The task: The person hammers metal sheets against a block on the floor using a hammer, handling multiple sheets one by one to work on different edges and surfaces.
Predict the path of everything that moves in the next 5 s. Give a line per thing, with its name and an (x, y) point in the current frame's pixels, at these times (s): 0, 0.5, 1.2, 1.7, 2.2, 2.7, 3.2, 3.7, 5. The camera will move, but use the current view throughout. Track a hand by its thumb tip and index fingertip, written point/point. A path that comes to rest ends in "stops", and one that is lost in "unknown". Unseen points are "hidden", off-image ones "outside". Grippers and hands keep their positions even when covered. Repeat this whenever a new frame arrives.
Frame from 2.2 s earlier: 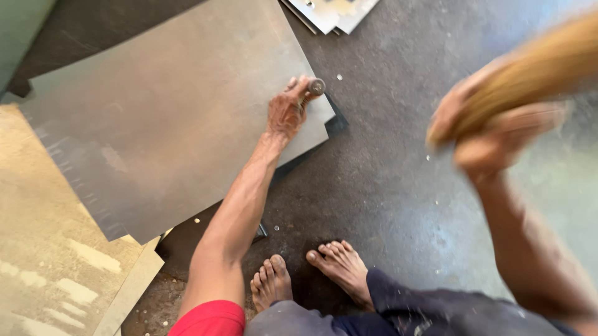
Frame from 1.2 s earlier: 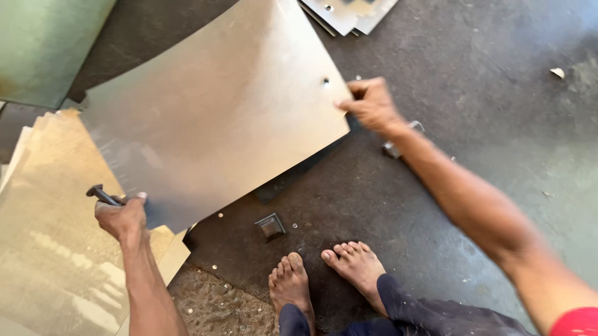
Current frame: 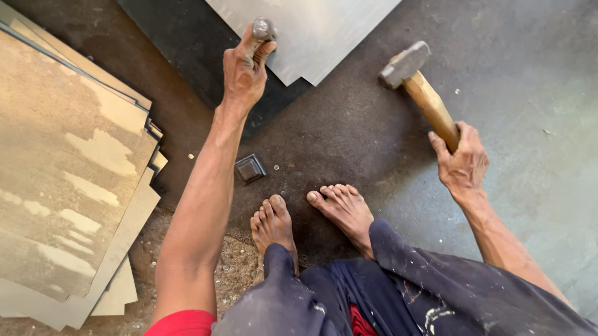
wooden-handled hammer: (428, 101) (342, 123) (369, 145) (376, 120) (388, 75) stops
steel hole punch: (261, 37) (254, 68) (221, 52) (344, 123) stops
dark square block: (201, 51) (201, 51) (201, 51) (201, 51) (201, 51) (235, 6) outside outside outside
notched grey metal sheet: (304, 19) (304, 19) (304, 19) outside outside outside outside hidden hidden
left hand: (274, 44)/(272, 30) (273, 62)/(278, 38) (274, 40)/(276, 23) outside (110, 100)/(102, 112) (209, 61)/(200, 67) (240, 77)/(198, 55) (245, 92)/(233, 88) (362, 137)/(378, 116)
right hand: (426, 137)/(454, 127) (383, 135)/(380, 156) (395, 162)/(408, 165) (328, 26)/(328, 39) (275, 67)/(277, 17) (304, 80)/(275, 32) (314, 54)/(320, 54) outside (276, 15)/outside

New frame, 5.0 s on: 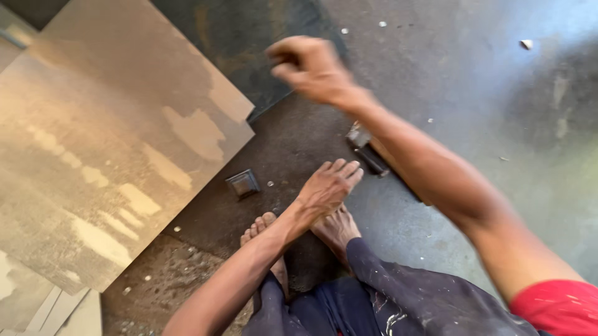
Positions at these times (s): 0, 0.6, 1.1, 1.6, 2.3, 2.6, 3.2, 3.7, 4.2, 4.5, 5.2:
wooden-handled hammer: (385, 159) (385, 159) (363, 153) (293, 158) (267, 183) (377, 135) (315, 175) (261, 148) stops
steel hole punch: (371, 161) (239, 135) (195, 69) (186, 66) (210, 77) (224, 86) (44, 165) (9, 233) (208, 70) (138, 77) (115, 79)
notched metal sheet with pale streaks: (107, 140) (107, 140) (107, 140) (107, 140) (107, 140) (107, 140) (107, 140) (93, 136) outside (251, 7) (203, 39)
left hand: (343, 184)/(358, 167) (255, 136)/(253, 128) (214, 75)/(213, 65) (214, 71)/(212, 64) (226, 80)/(222, 60) (235, 90)/(233, 67) (86, 144)/(80, 139) (36, 218)/(47, 217) (239, 77)/(238, 75) (188, 70)/(180, 75) (168, 75)/(169, 72)
right hand: (281, 76)/(278, 61) (280, 130)/(285, 143) (377, 165)/(400, 147) (352, 162)/(353, 166) (329, 158)/(330, 166) (343, 165)/(337, 166) (349, 162)/(368, 155) (236, 105)/(237, 86) (266, 91)/(261, 53) (256, 124)/(243, 99) (303, 175)/(305, 150)

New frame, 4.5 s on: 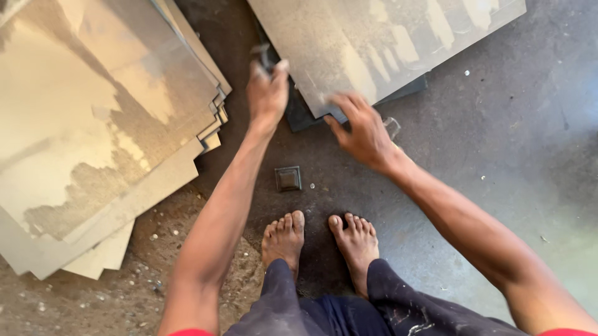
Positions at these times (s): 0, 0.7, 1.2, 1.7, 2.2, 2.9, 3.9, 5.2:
wooden-handled hammer: (393, 133) (393, 133) (407, 159) (383, 141) (354, 110) (441, 200) stops
steel hole punch: (264, 59) (286, 64) (310, 79) (300, 89) (275, 73) (417, 226) (417, 226) (387, 204)
notched metal sheet with pale streaks: (383, 28) (377, 52) (377, 52) (377, 52) (377, 52) (405, 13) outside hidden
notched metal sheet with dark stains: (89, 112) (89, 112) (89, 112) (89, 112) (89, 112) (89, 112) (89, 112) (185, 88)
left hand: (282, 62)/(270, 64) (267, 62)/(266, 59) (305, 64)/(301, 43) (304, 67)/(304, 48) (313, 63)/(315, 50) (313, 86)/(302, 75) (329, 67)/(310, 43) (375, 196)/(377, 191)
right hand: (325, 129)/(323, 103) (354, 190)/(365, 168) (420, 194)/(416, 202) (401, 169)/(389, 181) (381, 144)/(380, 157) (365, 107)/(375, 105) outside (334, 94)/(339, 80)

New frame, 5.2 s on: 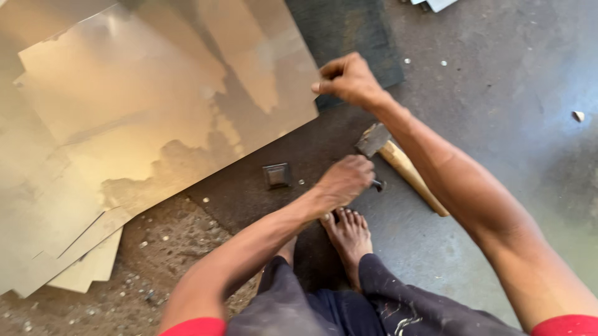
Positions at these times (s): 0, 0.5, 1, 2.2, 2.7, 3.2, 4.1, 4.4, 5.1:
wooden-handled hammer: (400, 163) (401, 150) (383, 135) (399, 166) (399, 166) (398, 156) outside (375, 126) (397, 119)
steel hole punch: (374, 183) (291, 47) (291, 54) (90, 159) (314, 90) (282, 54) (283, 62) (279, 55) (343, 185)
notched metal sheet with dark stains: (168, 89) (160, 82) (160, 82) (173, 77) outside (354, 14) (354, 14) (354, 14) outside
left hand: (364, 181)/(366, 177) (298, 51)/(296, 30) (302, 62)/(299, 44) (96, 154)/(97, 153) (306, 96)/(303, 89) (287, 64)/(291, 52) (290, 68)/(292, 53) (271, 57)/(273, 56) (320, 53)/(318, 40)
right hand: (314, 84)/(318, 70) (401, 180)/(428, 161) (404, 160)/(396, 174) (295, 110)/(321, 74) (424, 40)/(433, 14) (400, 185)/(419, 173) (417, 128)/(406, 143) (387, 152)/(382, 167) (381, 74)/(382, 73)

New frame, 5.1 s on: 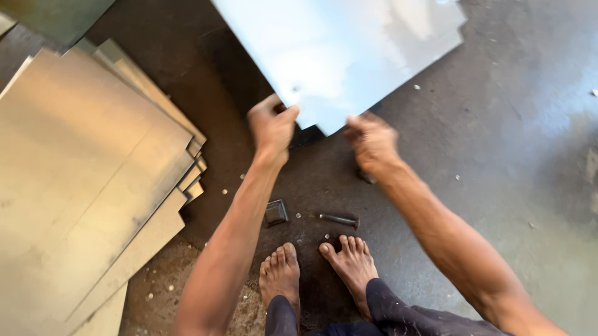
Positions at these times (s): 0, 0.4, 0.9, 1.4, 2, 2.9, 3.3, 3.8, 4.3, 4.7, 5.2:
wooden-handled hammer: (369, 178) (381, 177) (381, 177) (381, 177) (397, 182) (453, 78) (372, 187) (375, 178) stops
steel hole punch: (338, 220) (338, 220) (338, 220) (330, 191) (267, 96) (286, 105) (165, 152) (142, 197) (206, 115) (203, 67) (229, 105)
notched metal sheet with dark stains: (336, 37) (406, 24) hidden hidden hidden hidden hidden hidden hidden hidden hidden
notched shiny brassy metal sheet: (75, 187) (75, 187) (120, 161) (164, 157) (164, 157) (164, 157) (164, 157) (209, 118) (298, 63) (320, 49) (303, 74)
left hand: (299, 105)/(296, 94) (166, 120)/(131, 119) (260, 166)/(251, 152) (326, 206)/(325, 194) (272, 101)/(271, 87) (286, 111)/(286, 97) (161, 160)/(158, 156) (157, 187)/(153, 181) (229, 112)/(225, 120) (253, 84)/(226, 79) (248, 104)/(247, 100)
right hand: (358, 115)/(359, 113) (364, 70)/(369, 55) (251, 129)/(254, 93) (333, 122)/(331, 109) (412, 206)/(423, 199) (365, 199)/(369, 217) (379, 198)/(393, 190) (346, 103)/(349, 90) (325, 166)/(322, 160) (273, 164)/(270, 144) (367, 197)/(384, 171)

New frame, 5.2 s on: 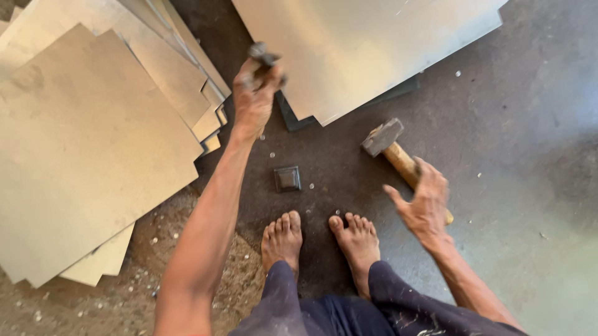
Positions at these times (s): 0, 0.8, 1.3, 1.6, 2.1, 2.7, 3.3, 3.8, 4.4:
wooden-handled hammer: (404, 166) (385, 154) (399, 161) (407, 165) (423, 174) (455, 192) stops
steel hole punch: (262, 63) (286, 71) (293, 74) (297, 84) (374, 134) (374, 134) (374, 134) (374, 134) (318, 106)
notched shiny brassy metal sheet: (360, 37) (360, 37) (360, 37) (360, 37) (361, 13) outside (469, 5) hidden hidden
notched dull tan metal sheet: (84, 154) (84, 154) (84, 154) (84, 154) (84, 154) (84, 154) (116, 126) (186, 102) (197, 106)
left hand: (278, 66)/(277, 61) (295, 70)/(296, 58) (308, 77)/(307, 62) (295, 85)/(299, 76) (302, 111)/(288, 103) (294, 84)/(286, 74) (240, 150)/(204, 121) (318, 154)/(327, 137) (327, 111)/(330, 100)
right hand: (385, 185)/(409, 160) (395, 181)/(397, 187) (374, 166)/(378, 172) (397, 190)/(405, 197) (376, 98)/(386, 98) (555, 21)/(561, 10) (278, 115)/(282, 87) (324, 82)/(320, 70) (424, 184)/(444, 162)

